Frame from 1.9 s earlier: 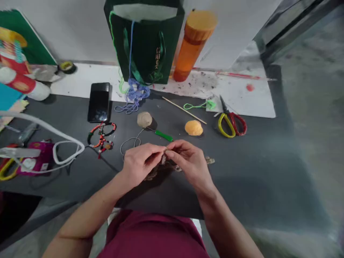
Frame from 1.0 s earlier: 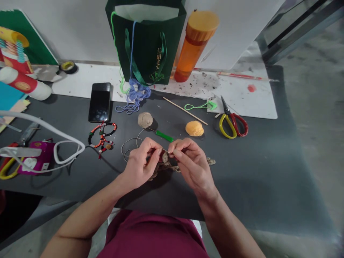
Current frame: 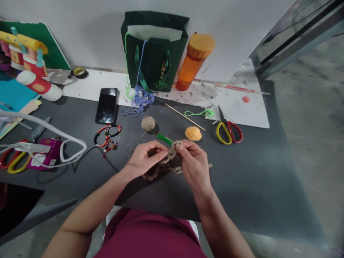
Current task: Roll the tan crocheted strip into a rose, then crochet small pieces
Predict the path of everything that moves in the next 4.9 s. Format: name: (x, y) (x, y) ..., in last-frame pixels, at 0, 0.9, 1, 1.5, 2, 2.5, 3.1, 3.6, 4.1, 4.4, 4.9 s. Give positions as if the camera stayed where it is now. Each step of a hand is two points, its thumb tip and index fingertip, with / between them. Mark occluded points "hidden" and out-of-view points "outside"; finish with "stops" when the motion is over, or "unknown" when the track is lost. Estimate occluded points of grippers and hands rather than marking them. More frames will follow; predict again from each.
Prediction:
tan crocheted strip: (170, 156) (151, 162) (146, 168) (141, 174) (149, 156) (159, 159) (169, 158) (186, 169) (176, 152) (175, 153) (174, 153)
left hand: (169, 154)/(167, 154) (159, 146)/(152, 146) (153, 145)/(145, 145) (97, 126)/(101, 129) (101, 147)/(97, 144) (142, 158)/(143, 158) (162, 161)/(166, 153) (190, 161)/(191, 161) (174, 150)/(177, 151) (174, 148)/(172, 146) (178, 146)/(169, 147)
right hand: (176, 145)/(178, 148) (157, 159)/(154, 147) (153, 163)/(151, 153) (151, 182)/(156, 190) (199, 171)/(191, 165) (203, 171)/(200, 173) (200, 157)/(203, 150) (191, 169)/(197, 168) (177, 144)/(180, 146) (178, 144)/(175, 144) (174, 146)/(177, 144)

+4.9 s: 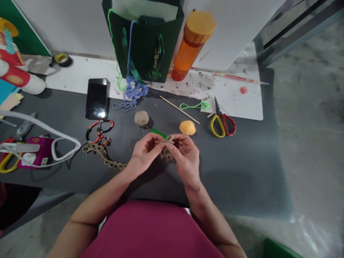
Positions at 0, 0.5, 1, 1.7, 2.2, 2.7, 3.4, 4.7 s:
left hand: (170, 143)/(162, 143) (166, 139)/(161, 142) (166, 137)/(161, 140) (166, 140)/(162, 137) (168, 145)/(161, 138) (165, 147)/(164, 134) (166, 151)/(164, 137) (167, 143)/(168, 142)
right hand: (167, 143)/(170, 140) (169, 140)/(168, 144) (168, 142)/(167, 142) (168, 145)/(164, 144) (167, 144)/(169, 144) (170, 146)/(164, 148) (165, 146)/(165, 147) (173, 144)/(168, 145)

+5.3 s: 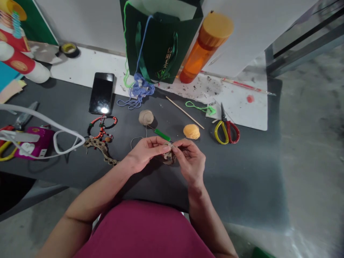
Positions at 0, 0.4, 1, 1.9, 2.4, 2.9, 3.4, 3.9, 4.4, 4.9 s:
tan crocheted strip: (169, 154) (169, 153) (171, 148) (168, 152) (167, 159) (166, 150) (171, 147) (173, 145) (172, 146) (168, 147)
left hand: (173, 148)/(168, 147) (172, 149)/(168, 147) (175, 152)/(172, 142) (173, 148)/(173, 143) (175, 152)/(173, 144) (174, 156)/(173, 138) (177, 149)/(168, 147) (174, 146)/(168, 146) (173, 144)/(168, 146) (173, 149)/(170, 148)
right hand: (172, 146)/(172, 146) (175, 145)/(171, 146) (173, 145)/(175, 147) (173, 149)/(175, 149) (170, 152)/(171, 151) (171, 147)/(173, 147) (175, 147)/(177, 147) (175, 145)/(173, 144) (181, 146)/(178, 142) (177, 149)/(172, 149)

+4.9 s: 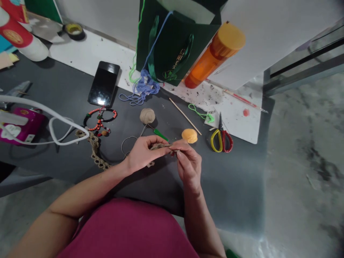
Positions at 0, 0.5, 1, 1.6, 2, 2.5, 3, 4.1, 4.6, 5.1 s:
left hand: (172, 150)/(168, 149) (171, 147)/(168, 143) (167, 143)/(165, 145) (168, 142)/(168, 145) (169, 142)/(167, 146) (169, 145)/(168, 145) (175, 146)/(168, 146) (173, 146)/(170, 147) (177, 149)/(172, 148) (175, 145)/(171, 145)
right hand: (175, 151)/(171, 150) (172, 146)/(178, 139) (169, 147)/(171, 146) (172, 146)/(165, 143) (173, 144)/(170, 140) (171, 144)/(172, 144) (173, 146)/(170, 147) (174, 146)/(173, 147) (174, 148)/(169, 148) (173, 145)/(170, 146)

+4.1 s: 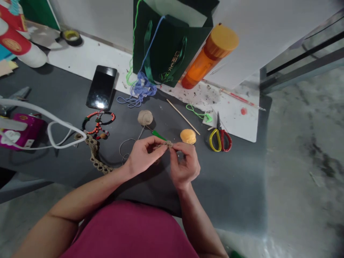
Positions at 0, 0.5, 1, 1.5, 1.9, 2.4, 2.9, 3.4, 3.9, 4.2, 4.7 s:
tan crocheted strip: (168, 144) (166, 144) (166, 145) (165, 148) (163, 152) (163, 153) (163, 150) (164, 145) (162, 146) (168, 148) (167, 143)
left hand: (171, 147)/(168, 148) (175, 149)/(170, 149) (172, 146)/(170, 146) (173, 145)/(168, 148) (172, 145)/(170, 146) (171, 150)/(168, 145) (166, 153)/(171, 143) (172, 153)/(169, 137) (166, 151)/(168, 139) (168, 154)/(170, 134) (169, 154)/(169, 133)

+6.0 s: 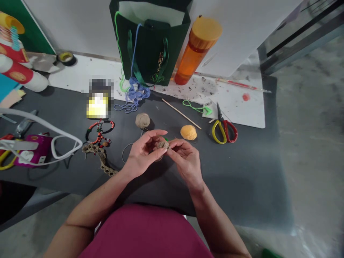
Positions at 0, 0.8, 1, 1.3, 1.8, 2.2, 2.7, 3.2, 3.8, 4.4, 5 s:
tan crocheted strip: (162, 145) (162, 145) (162, 145) (163, 147) (164, 146) (168, 144) (166, 145) (160, 144) (174, 148) (175, 148) (173, 142)
left hand: (168, 151)/(166, 134) (171, 151)/(169, 138) (170, 150)/(169, 142) (166, 151)/(169, 145) (167, 154)/(168, 134) (168, 153)/(167, 130) (168, 150)/(165, 129) (167, 149)/(164, 133) (169, 155)/(169, 130) (169, 155)/(167, 127) (172, 154)/(170, 132)
right hand: (166, 149)/(169, 148) (170, 149)/(164, 149) (169, 149)/(165, 150) (166, 149)/(168, 145) (169, 148)/(169, 146) (171, 146)/(173, 145) (172, 148)/(169, 149) (167, 152)/(164, 150) (175, 150)/(174, 147) (176, 149)/(177, 145) (175, 145)/(179, 143)

